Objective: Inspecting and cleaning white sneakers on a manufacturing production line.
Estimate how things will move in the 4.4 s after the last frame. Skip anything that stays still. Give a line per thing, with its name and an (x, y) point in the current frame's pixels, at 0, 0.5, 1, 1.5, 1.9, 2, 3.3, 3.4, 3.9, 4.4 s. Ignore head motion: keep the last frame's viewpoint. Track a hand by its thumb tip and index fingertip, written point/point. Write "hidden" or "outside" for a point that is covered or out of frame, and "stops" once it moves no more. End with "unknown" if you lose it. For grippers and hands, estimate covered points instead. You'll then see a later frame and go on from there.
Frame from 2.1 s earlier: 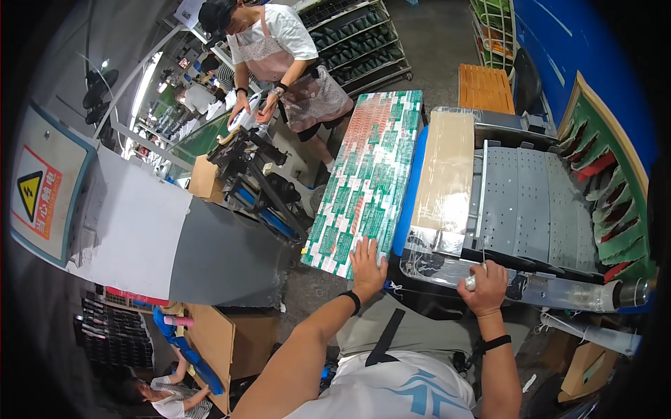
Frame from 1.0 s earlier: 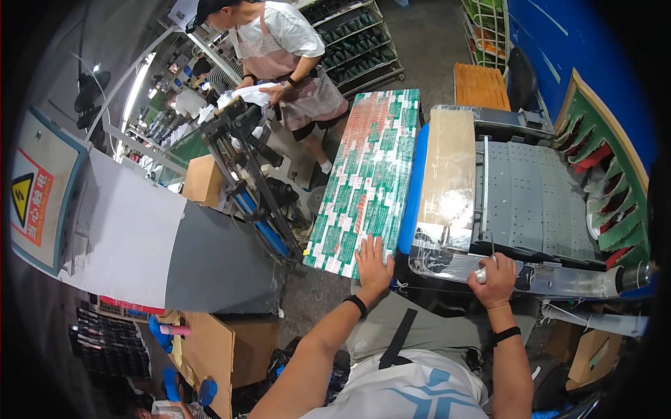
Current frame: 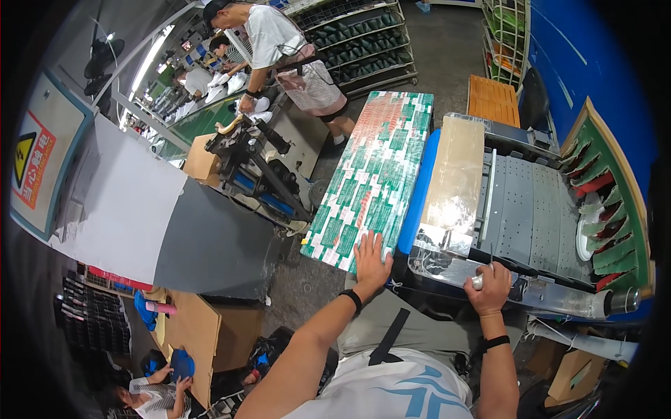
white-handled lace hook tool: (478, 282) (476, 281) (474, 279) (556, 286) (559, 291) (557, 287) (442, 292) (436, 280) (415, 272) (458, 280)
white sneaker: (587, 230) (587, 230) (587, 230) (587, 230) (583, 232) (582, 226) (423, 251) (421, 245) (416, 249) (420, 253)
right hand: (471, 280)/(481, 273) (467, 281)/(481, 272) (464, 278)/(478, 269) (554, 278)/(563, 279) (555, 282)/(564, 284) (554, 280)/(563, 282) (433, 298)/(447, 255) (426, 288)/(433, 245) (399, 281)/(411, 259) (453, 283)/(465, 251)

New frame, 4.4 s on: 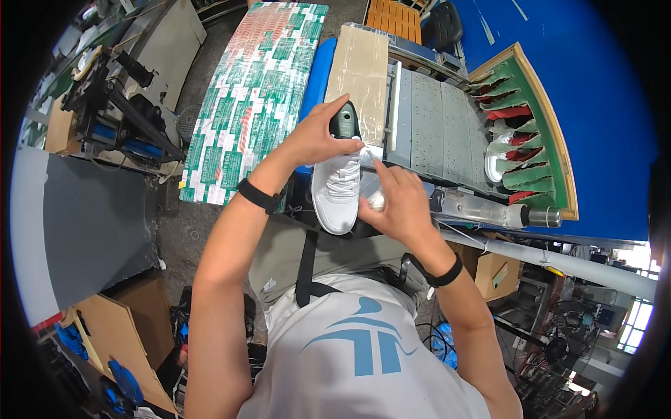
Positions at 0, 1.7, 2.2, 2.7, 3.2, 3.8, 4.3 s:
white-handled lace hook tool: (376, 198) (380, 201) (369, 225) (340, 206) (347, 214) (326, 215) (398, 184)
white sneaker: (339, 173) (352, 172) (350, 170) (343, 163) (344, 166) (354, 161) (351, 171)
left hand: (360, 148)/(343, 97) (346, 143)/(335, 105) (344, 143)/(335, 102) (351, 147)/(340, 103) (351, 148)/(339, 103) (350, 145)/(339, 101) (326, 162)/(299, 132)
right hand: (371, 201)/(380, 165) (371, 212)/(378, 167) (357, 231)/(370, 182) (329, 214)/(341, 171) (334, 220)/(345, 174) (316, 224)/(323, 180) (384, 188)/(395, 160)

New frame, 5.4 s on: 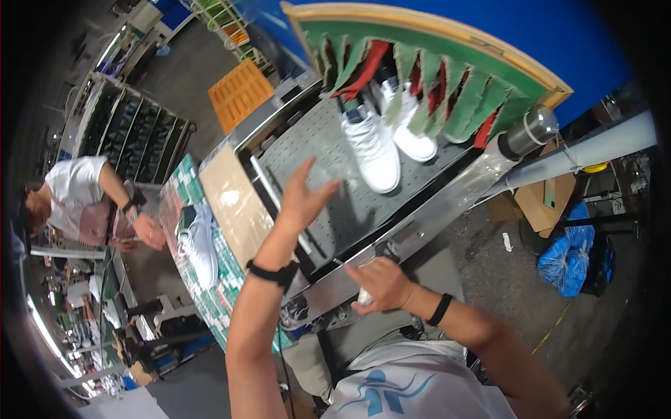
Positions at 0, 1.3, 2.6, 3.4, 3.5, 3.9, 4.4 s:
white-handled lace hook tool: (365, 295) (336, 318) (309, 345) (306, 329) (305, 327) (317, 338) (319, 337)
white sneaker: (369, 145) (269, 322) (237, 360) (250, 350) stops
left hand: (333, 181)/(313, 158) (288, 308)/(271, 300) (207, 303)/(193, 288) (262, 305)/(235, 271) stops
right hand: (355, 303)/(349, 266) (329, 324)/(319, 293) (307, 351)/(273, 313) (303, 343)/(279, 311) (304, 334)/(278, 302) (316, 344)/(287, 315) (316, 341)/(287, 314)

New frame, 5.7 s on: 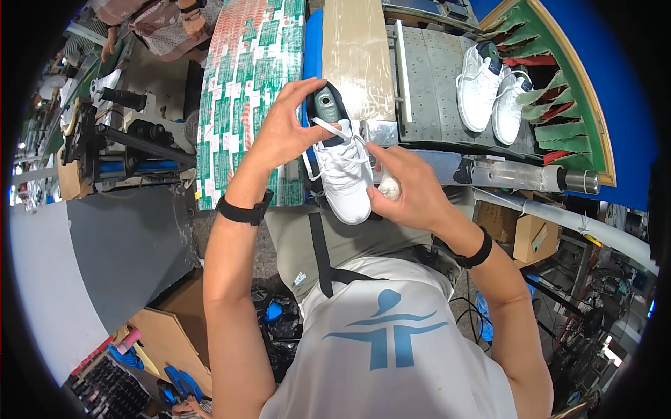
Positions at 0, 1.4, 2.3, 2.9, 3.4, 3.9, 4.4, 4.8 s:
white-handled lace hook tool: (388, 186) (352, 207) (344, 199) (373, 206) (385, 217) (420, 178) (412, 176) (403, 178)
white sneaker: (341, 159) (342, 149) (337, 150) (338, 159) (339, 158) (269, 149) (258, 66) (258, 66)
white sneaker: (478, 89) (478, 89) (478, 89) (478, 89) (478, 89) (478, 89) (478, 89) (494, 89)
left hand: (336, 131)/(325, 83) (343, 126)/(328, 81) (339, 127)/(326, 81) (336, 126)/(327, 80) (335, 132)/(305, 88) (259, 138)/(241, 124) (365, 62)/(359, 38) (476, 92)/(455, 67)
right hand: (371, 193)/(371, 148) (340, 209)/(337, 159) (330, 216)/(328, 167) (359, 209)/(352, 159) (369, 220)/(371, 166) (408, 178)/(424, 140) (399, 177)/(421, 139) (388, 178)/(408, 139)

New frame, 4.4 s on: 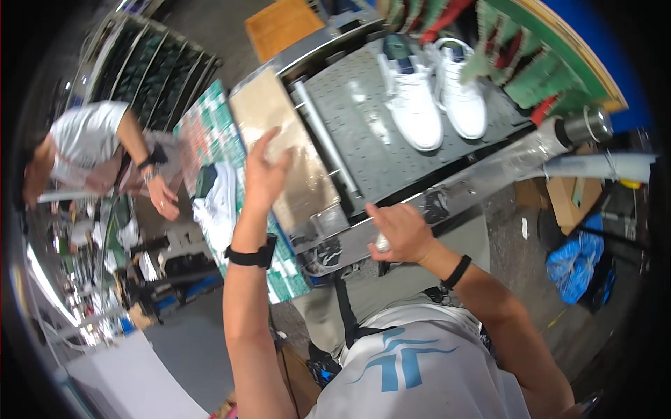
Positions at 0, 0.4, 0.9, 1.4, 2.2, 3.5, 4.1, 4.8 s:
white-handled lace hook tool: (382, 241) (375, 245) (379, 241) (385, 230) (344, 226) (337, 325) (377, 302) (341, 301)
white sneaker: (412, 96) (410, 97) (259, 193) (309, 267) (306, 266) (296, 271) (303, 277) (305, 273)
left hand: (292, 152)/(275, 129) (420, 94)/(388, 80) (248, 201)/(255, 184) (318, 262)/(294, 247) (332, 255)/(288, 238) (301, 243)/(278, 198) (305, 240)/(277, 201) (308, 238)/(281, 200)
right hand: (374, 243)/(371, 202) (363, 249)/(361, 209) (368, 244)/(367, 204) (375, 234)/(369, 196) (325, 210)/(328, 216) (334, 335)/(313, 308) (369, 306)/(342, 270) (338, 297)/(310, 268)

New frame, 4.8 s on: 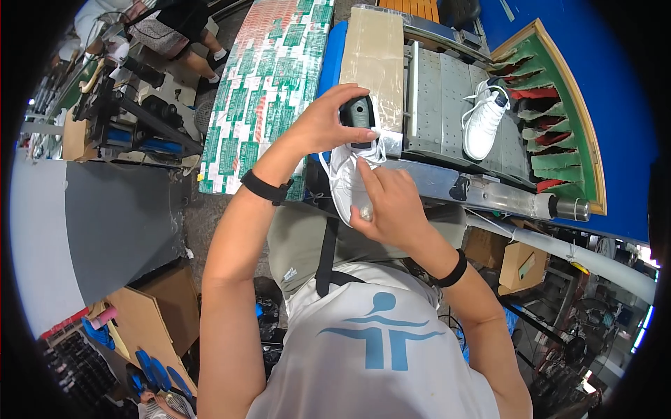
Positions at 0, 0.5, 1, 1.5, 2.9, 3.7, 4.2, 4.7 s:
white-handled lace hook tool: (366, 211) (372, 207) (365, 221) (358, 199) (403, 181) (416, 182) (417, 186) (360, 187)
white sneaker: (354, 162) (353, 163) (354, 162) (336, 167) (266, 50) (266, 50) (266, 50) hidden
white sneaker: (484, 120) (484, 120) (484, 120) (484, 120) (469, 114) (336, 113) (330, 150) (342, 153)
left hand: (371, 137)/(366, 94) (370, 139)/(363, 95) (368, 142)/(361, 97) (344, 166)/(311, 129) (484, 128)/(471, 104) (346, 115)/(335, 102) (327, 168)/(309, 161) (319, 112)/(312, 71)
right hand: (359, 208)/(362, 160) (360, 211)/(361, 160) (354, 225)/(352, 178) (354, 195)/(372, 161) (395, 180)/(411, 162) (405, 179)/(427, 146) (402, 185)/(419, 150) (351, 184)/(342, 135)

